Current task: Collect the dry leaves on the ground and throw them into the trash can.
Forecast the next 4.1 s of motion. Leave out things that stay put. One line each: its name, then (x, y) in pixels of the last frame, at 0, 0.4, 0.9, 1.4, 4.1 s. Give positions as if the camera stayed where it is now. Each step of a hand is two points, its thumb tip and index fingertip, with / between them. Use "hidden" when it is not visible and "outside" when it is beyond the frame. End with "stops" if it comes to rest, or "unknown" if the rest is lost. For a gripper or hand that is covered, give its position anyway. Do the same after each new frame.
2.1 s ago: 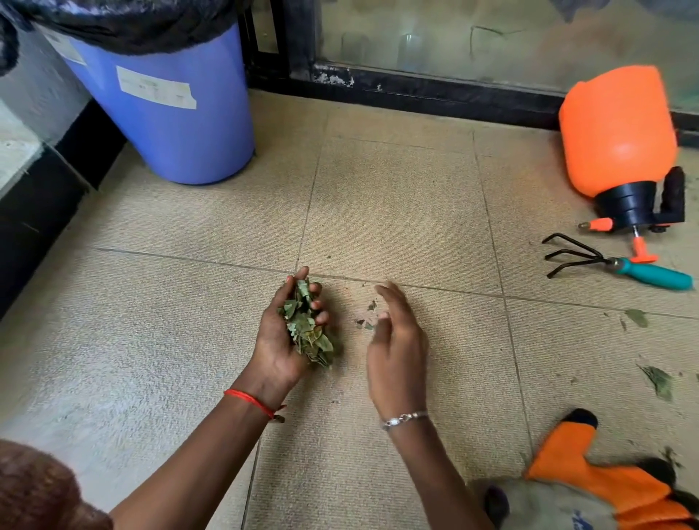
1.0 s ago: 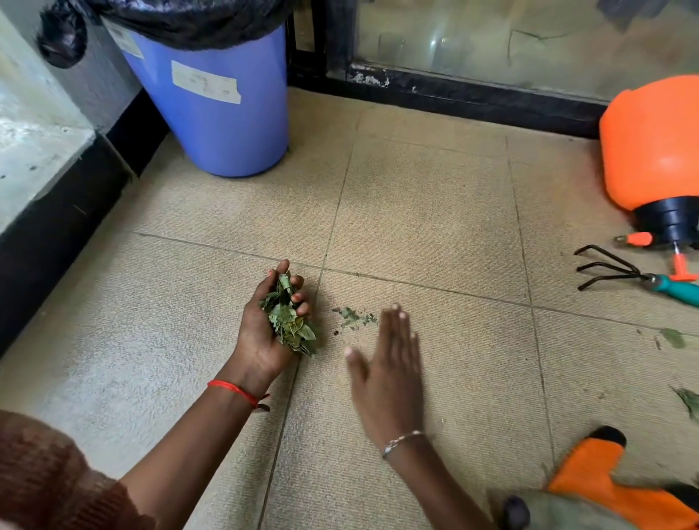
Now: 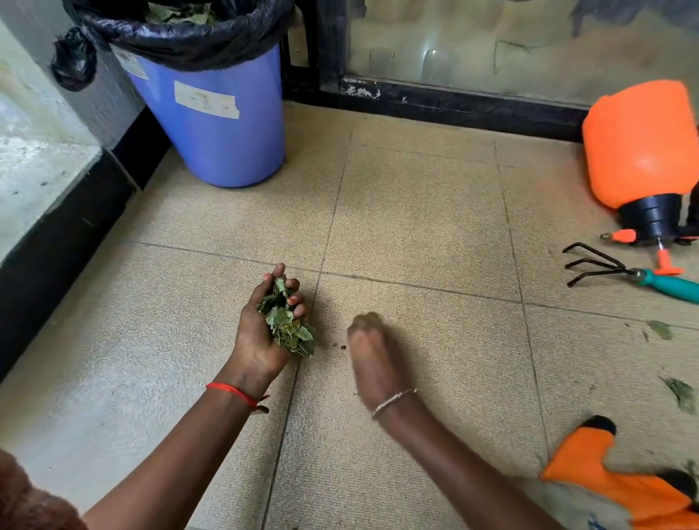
small handful of dry green leaves: (286, 321) (312, 329) (320, 337) (285, 327) outside
left hand: (278, 273)/(287, 268) (307, 278)/(313, 274) (324, 282)/(342, 284) (286, 280)/(294, 267) outside
right hand: (363, 335)/(346, 328) (353, 297)/(356, 283) (321, 293)/(304, 274) (326, 355)/(367, 336) outside

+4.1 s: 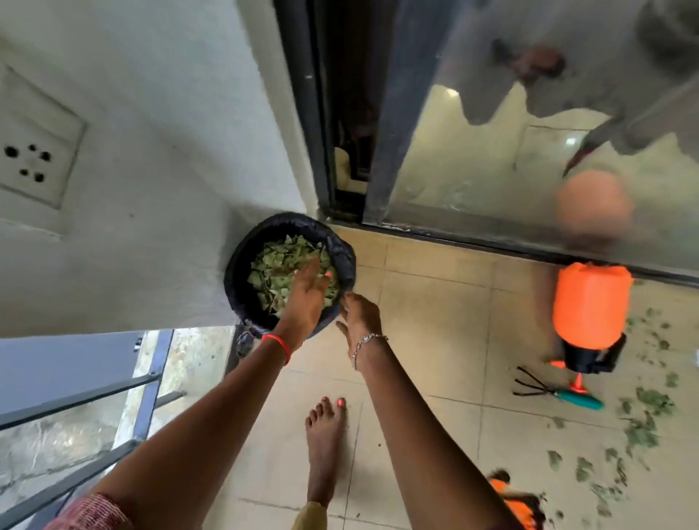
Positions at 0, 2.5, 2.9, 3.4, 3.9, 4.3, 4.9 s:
large bunch of dry green leaves: (636, 428) (636, 428) (636, 428) (626, 429) (627, 431) (627, 417) (612, 433)
left hand: (332, 270)/(320, 255) (544, 478)/(547, 451) (541, 476)/(549, 451) (562, 457)/(550, 421) (571, 442)/(573, 421) (573, 445)/(574, 422) (583, 467)/(588, 437)
right hand: (347, 310)/(344, 307) (565, 513)/(568, 489) (558, 487)/(555, 464) (565, 475)/(582, 458) (571, 476)/(590, 459) (594, 461)/(604, 442) outside/(638, 528)

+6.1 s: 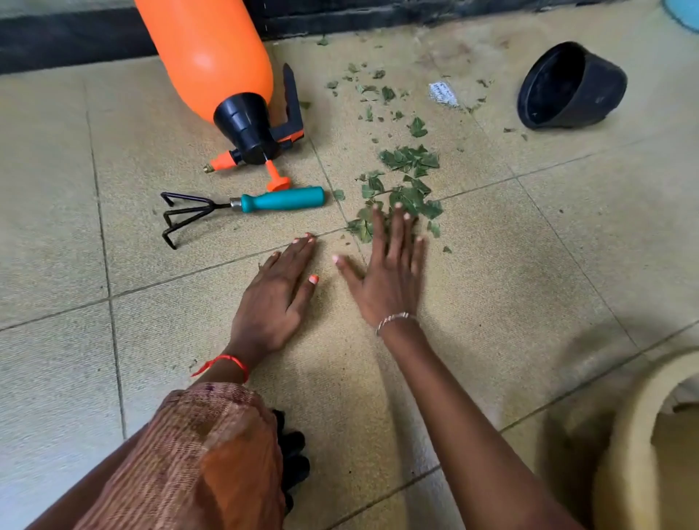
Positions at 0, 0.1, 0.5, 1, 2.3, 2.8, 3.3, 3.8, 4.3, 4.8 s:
large bunch of dry green leaves: (402, 195) (401, 199) (410, 193) (414, 195) (411, 189) (400, 182) (398, 177) (397, 175) (397, 189) (397, 189)
left hand: (318, 274)/(316, 236) (318, 275)/(317, 236) (315, 274)/(315, 236) (314, 273)/(314, 235) (312, 275)/(318, 243) (315, 277)/(320, 244) (315, 276)/(319, 242) (322, 275)/(315, 236) (425, 166)/(418, 176) (456, 28)/(443, 55)
right hand: (337, 252)/(379, 204) (323, 273)/(337, 228) (330, 218)/(331, 178) (331, 212)/(328, 171) (386, 220)/(429, 179) (385, 195)/(446, 177) (343, 215)/(390, 174) (384, 166)/(427, 141) (623, 94)/(642, 69) (625, 24)/(627, 55)

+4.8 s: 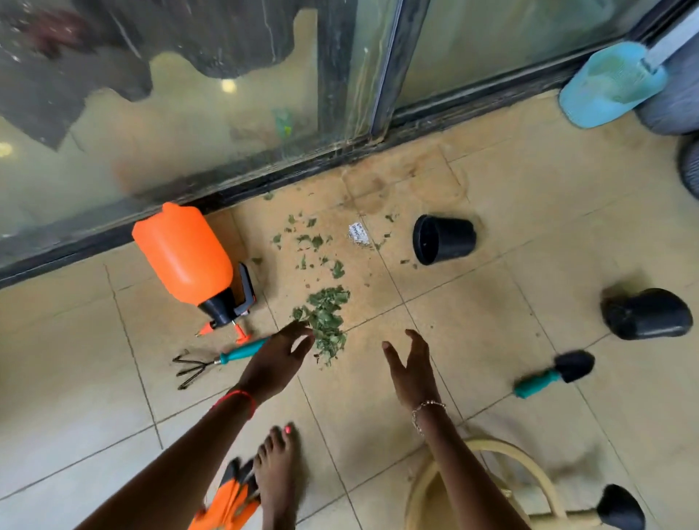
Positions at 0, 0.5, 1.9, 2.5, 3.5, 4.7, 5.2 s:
left hand: (311, 338)/(314, 328) (322, 277)/(315, 255) (297, 254)/(273, 232) (289, 263)/(256, 247) (304, 277)/(306, 260) (311, 306)/(314, 289) (319, 308)/(326, 299)
right hand: (385, 342)/(406, 326) (376, 275)/(404, 266) (299, 218)/(300, 197) (274, 217)/(264, 201) (303, 267)/(295, 256) (340, 314)/(346, 297) (322, 308)/(322, 298)

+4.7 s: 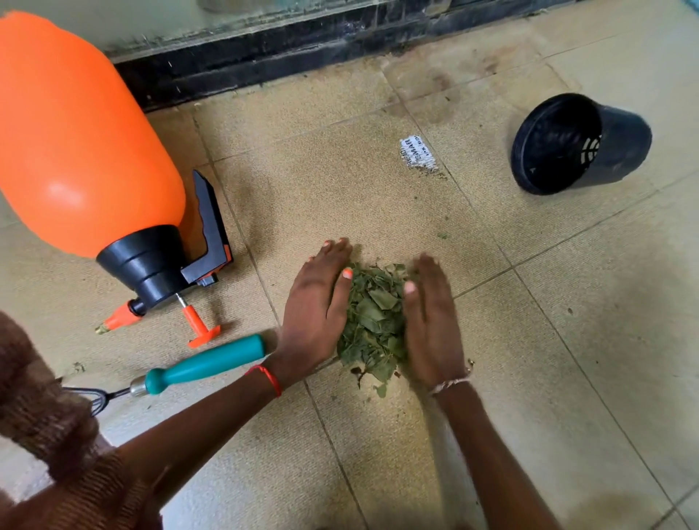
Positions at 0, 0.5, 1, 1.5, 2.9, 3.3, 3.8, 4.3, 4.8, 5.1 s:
large bunch of dry green leaves: (375, 319) (363, 302) (353, 298) (338, 282) (288, 273) (322, 296) (319, 303) (297, 277) (236, 299) (210, 309)
left hand: (348, 266)/(348, 238) (363, 270)/(376, 252) (329, 242)/(365, 236) (335, 232)/(342, 229) (286, 221)/(294, 218) (325, 248)/(338, 247) (351, 262)/(347, 279) (303, 249)/(312, 240) (247, 265)/(256, 259) (222, 269)/(230, 263)
right hand: (407, 282)/(411, 255) (368, 272)/(366, 253) (309, 264)/(355, 213) (405, 232)/(426, 203) (342, 307)/(325, 290) (365, 254)/(365, 240) (325, 268)/(306, 252) (370, 291)/(389, 252) (282, 284)/(316, 228) (301, 298)/(287, 285)

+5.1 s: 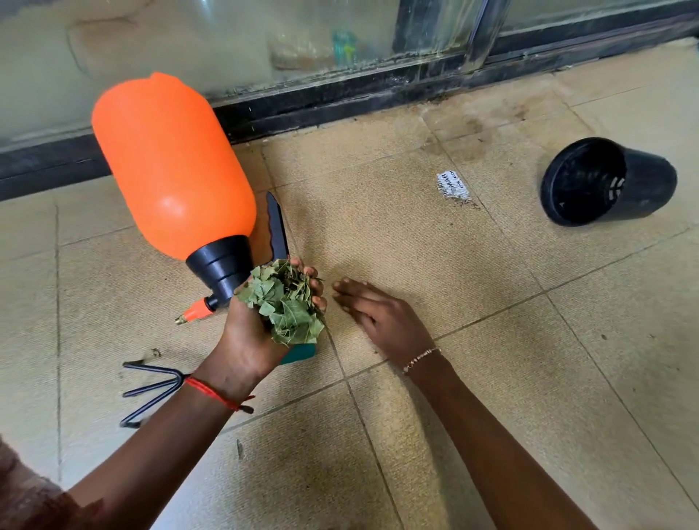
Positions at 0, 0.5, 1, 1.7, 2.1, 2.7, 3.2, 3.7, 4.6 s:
large bunch of dry green leaves: (284, 301) (286, 302) (289, 299) (317, 304) (325, 312) (318, 301) (310, 296) (311, 296) (321, 300)
left hand: (293, 270)/(299, 266) (295, 275)/(300, 268) (302, 274)/(303, 265) (326, 277)/(331, 272) (348, 283)/(344, 283) (330, 275)/(333, 269) (320, 273)/(326, 262) (323, 272)/(326, 262) (335, 271)/(338, 267)
right hand: (345, 307)/(332, 295) (347, 332)/(369, 280) (349, 323)/(345, 307) (399, 301)/(402, 288) (330, 298)/(313, 286) (379, 333)/(426, 302) (336, 311)/(331, 278) (395, 332)/(404, 304) (417, 328)/(408, 324)

